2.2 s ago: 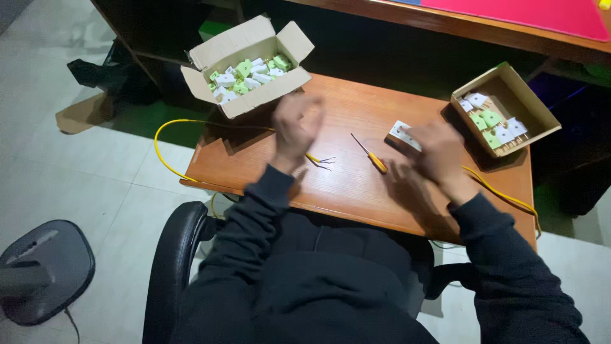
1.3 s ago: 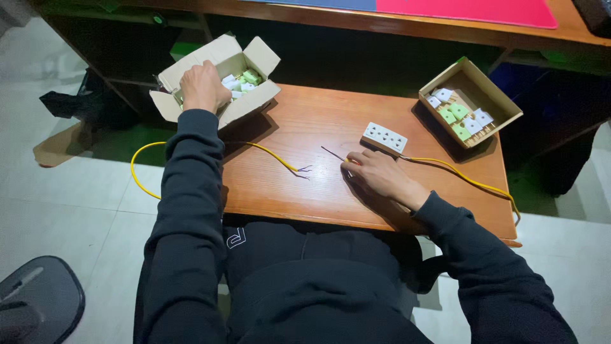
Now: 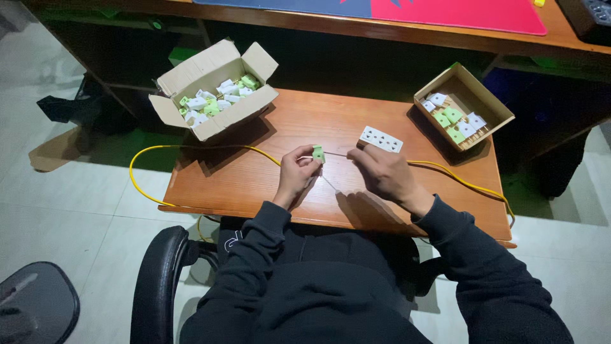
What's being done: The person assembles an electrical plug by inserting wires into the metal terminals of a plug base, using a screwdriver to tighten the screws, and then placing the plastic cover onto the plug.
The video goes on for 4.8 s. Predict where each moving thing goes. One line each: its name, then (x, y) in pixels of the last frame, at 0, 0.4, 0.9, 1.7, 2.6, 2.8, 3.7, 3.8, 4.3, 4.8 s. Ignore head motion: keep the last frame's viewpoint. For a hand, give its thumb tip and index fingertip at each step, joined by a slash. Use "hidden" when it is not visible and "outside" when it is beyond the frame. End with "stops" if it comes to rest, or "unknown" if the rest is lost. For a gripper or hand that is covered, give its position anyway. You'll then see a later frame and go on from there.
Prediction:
right hand: (355, 159)/(352, 156) (350, 164)/(348, 162) (344, 169)/(348, 165) (336, 170)/(336, 159) (338, 173)/(343, 161) (343, 165)/(338, 153) (346, 165)/(344, 157) (346, 164)/(337, 150) (340, 170)/(337, 150) (347, 168)/(334, 151)

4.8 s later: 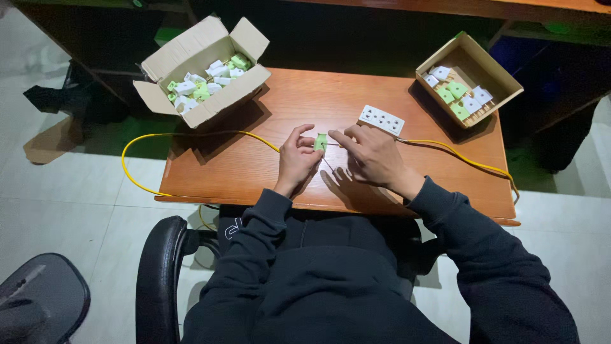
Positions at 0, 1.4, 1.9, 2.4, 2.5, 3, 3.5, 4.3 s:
yellow-handled screwdriver: (344, 146) (343, 145) (346, 145) (363, 137) (356, 139) (345, 130) stops
left hand: (321, 154)/(312, 126) (321, 154)/(313, 127) (321, 153)/(320, 128) (320, 150)/(316, 127) (319, 148)/(312, 126) (326, 147)/(315, 140) (333, 152)/(330, 136) (325, 146)/(326, 132)
right hand: (346, 151)/(331, 133) (347, 149)/(330, 129) (344, 148)/(335, 131) (359, 143)/(353, 135) (360, 149)/(358, 143) (324, 164)/(324, 135) (336, 155)/(333, 140) (345, 141)/(339, 130)

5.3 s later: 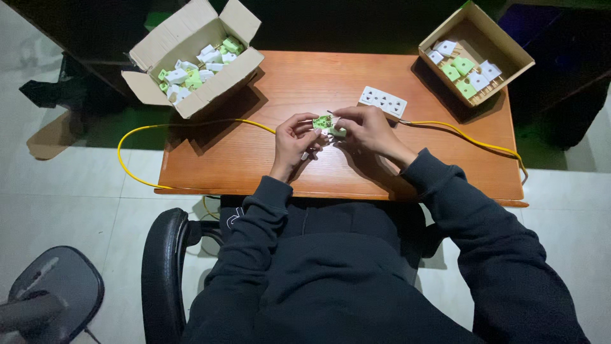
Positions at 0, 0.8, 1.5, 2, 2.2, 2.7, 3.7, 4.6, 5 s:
yellow-handled screwdriver: (333, 113) (333, 113) (352, 122) (360, 111) (358, 114) (344, 130) (344, 127) stops
green plug base: (322, 122) (309, 114) stops
metal plug pin: hidden (333, 145) (335, 141) (335, 144) (333, 142) (329, 143) (322, 136) stops
left hand: (321, 129)/(318, 116) (307, 116)/(304, 106) (332, 153)/(333, 141) (335, 145)/(333, 141) (334, 143)/(331, 138) (333, 144)/(329, 139) (326, 140)/(321, 131) stops
right hand: (338, 123)/(331, 113) (337, 144)/(336, 141) (361, 131)/(356, 125) (370, 121)/(369, 117) (368, 116)/(361, 104) (364, 124)/(359, 122) (364, 113)/(362, 124) (366, 129)/(356, 103) (362, 119)/(353, 104)

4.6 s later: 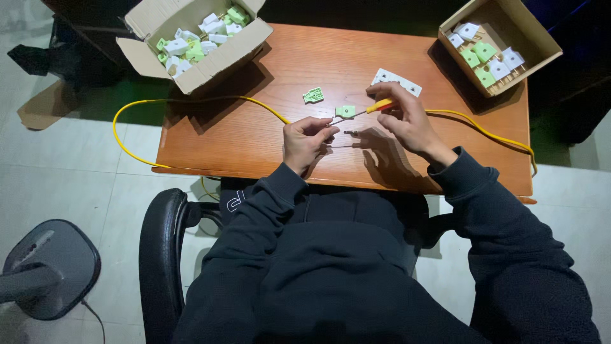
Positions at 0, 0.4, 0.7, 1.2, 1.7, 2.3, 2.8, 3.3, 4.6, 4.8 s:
yellow-handled screwdriver: (368, 111) (369, 112) (369, 112) (370, 113) (369, 112) (371, 113) (399, 88) (401, 87) (398, 96) (399, 97)
metal plug pin: (331, 124) (331, 125) (331, 125) (331, 125) (332, 125) (332, 126) (328, 77) hidden (323, 78) (323, 78)
left hand: (337, 128)/(331, 118) (337, 128)/(331, 118) (337, 128)/(331, 118) (337, 129)/(332, 119) (337, 129)/(331, 119) (337, 128)/(332, 119) (331, 82)/(331, 71) (334, 76)/(327, 63) (353, 129)/(352, 122) (348, 122)/(349, 123)
right hand: (378, 115)/(369, 87) (374, 104)/(366, 88) (375, 111)/(368, 81) (375, 98)/(367, 91) (375, 114)/(367, 86) (375, 102)/(366, 87) (412, 76)/(402, 68) (412, 74)/(403, 64) (405, 83)/(399, 76) (406, 83)/(399, 76)

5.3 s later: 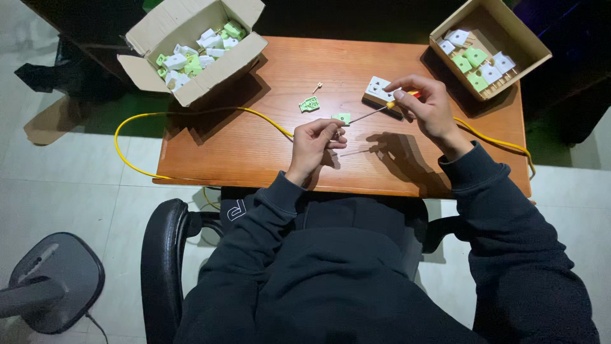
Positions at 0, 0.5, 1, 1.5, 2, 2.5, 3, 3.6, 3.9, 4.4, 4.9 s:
yellow-handled screwdriver: (389, 105) (385, 109) (380, 112) (379, 114) (376, 112) (380, 119) (380, 113) stops
left hand: (334, 124)/(340, 122) (343, 132)/(342, 125) (345, 132)/(344, 130) (346, 134)/(345, 136) (348, 140)/(344, 144) (347, 140)/(344, 144) (351, 141)/(347, 146) (349, 140)/(341, 149) stops
right hand: (396, 92)/(390, 86) (393, 94)/(386, 90) (389, 99)/(382, 94) (382, 99)/(376, 93) (380, 109)/(373, 84) (386, 96)/(374, 91) (386, 94)/(381, 86) (387, 96)/(376, 92) (388, 100)/(377, 91) (390, 113)/(377, 90) (385, 104)/(375, 96)

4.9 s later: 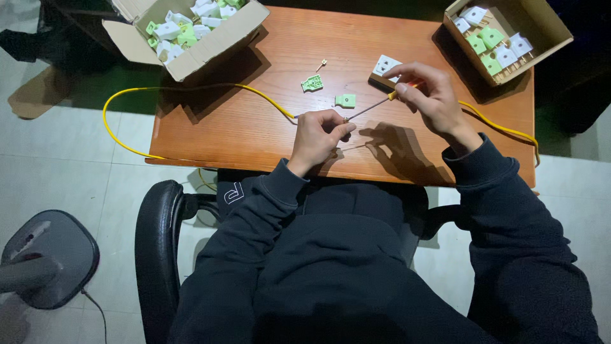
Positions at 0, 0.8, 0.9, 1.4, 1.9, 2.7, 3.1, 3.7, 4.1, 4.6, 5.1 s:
yellow-handled screwdriver: (390, 97) (381, 114) (379, 110) (369, 107) stops
metal plug pin: (346, 120) (349, 116) (349, 116) (353, 117) (362, 110) (346, 123) stops
yellow electrical cable: (165, 89) (165, 89) (165, 89) (165, 89) (165, 89) (186, 99) stops
left hand: (354, 124)/(347, 133) (350, 122)/(352, 117) (350, 122)/(352, 116) (354, 122)/(360, 116) (302, 114)/(303, 98) (340, 126)/(342, 122) (339, 126)/(341, 121) (338, 128)/(341, 123) (336, 130)/(339, 124) (341, 130)/(339, 127) (342, 128)/(343, 122)
right hand: (396, 86)/(385, 77) (380, 121)/(383, 111) (378, 117)/(382, 109) (353, 121)/(351, 112) (365, 109)/(362, 105) (350, 123)/(346, 117) (350, 124)/(345, 111) (351, 122)/(341, 111) (350, 123)/(344, 118) (347, 123)/(342, 126) (350, 122)/(345, 123)

